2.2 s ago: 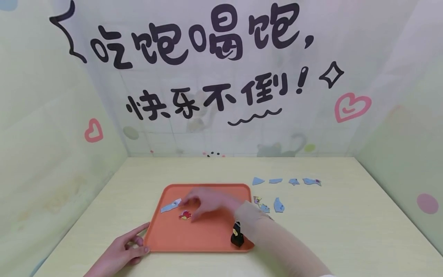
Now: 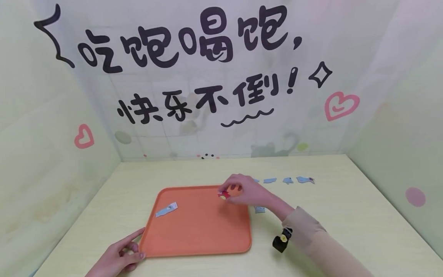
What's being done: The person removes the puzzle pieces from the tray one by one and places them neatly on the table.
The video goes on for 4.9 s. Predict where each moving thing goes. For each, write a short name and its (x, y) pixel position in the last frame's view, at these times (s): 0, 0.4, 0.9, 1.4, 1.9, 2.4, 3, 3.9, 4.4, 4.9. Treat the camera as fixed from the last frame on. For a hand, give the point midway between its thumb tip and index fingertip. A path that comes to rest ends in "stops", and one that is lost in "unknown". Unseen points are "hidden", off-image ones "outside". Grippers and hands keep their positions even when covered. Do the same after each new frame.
red and yellow puzzle piece: (224, 195) (247, 191) (269, 194) (282, 202) (291, 204) stops
right hand: (215, 195) (237, 192) (260, 194) (274, 201) (282, 204) (282, 204) (282, 205) (283, 204) (283, 204) (270, 195)

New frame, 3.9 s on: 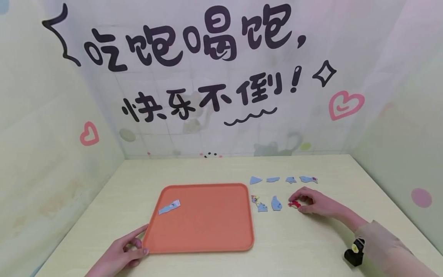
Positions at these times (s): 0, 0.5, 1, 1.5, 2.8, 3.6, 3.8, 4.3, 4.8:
long light blue puzzle piece: (170, 207) (170, 207) (170, 207) (170, 207) (170, 207) (174, 205) (179, 203) (190, 196) (211, 189)
right hand: (286, 204) (286, 203) (272, 194) (231, 182) (167, 200) (171, 204) (175, 202) (187, 197) (209, 188)

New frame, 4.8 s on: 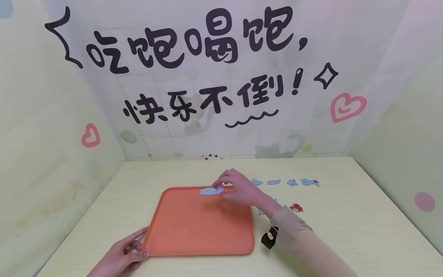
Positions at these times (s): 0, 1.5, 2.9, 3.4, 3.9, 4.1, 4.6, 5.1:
long light blue puzzle piece: (212, 191) (295, 194) (319, 206) stops
right hand: (210, 191) (294, 193) (316, 205) stops

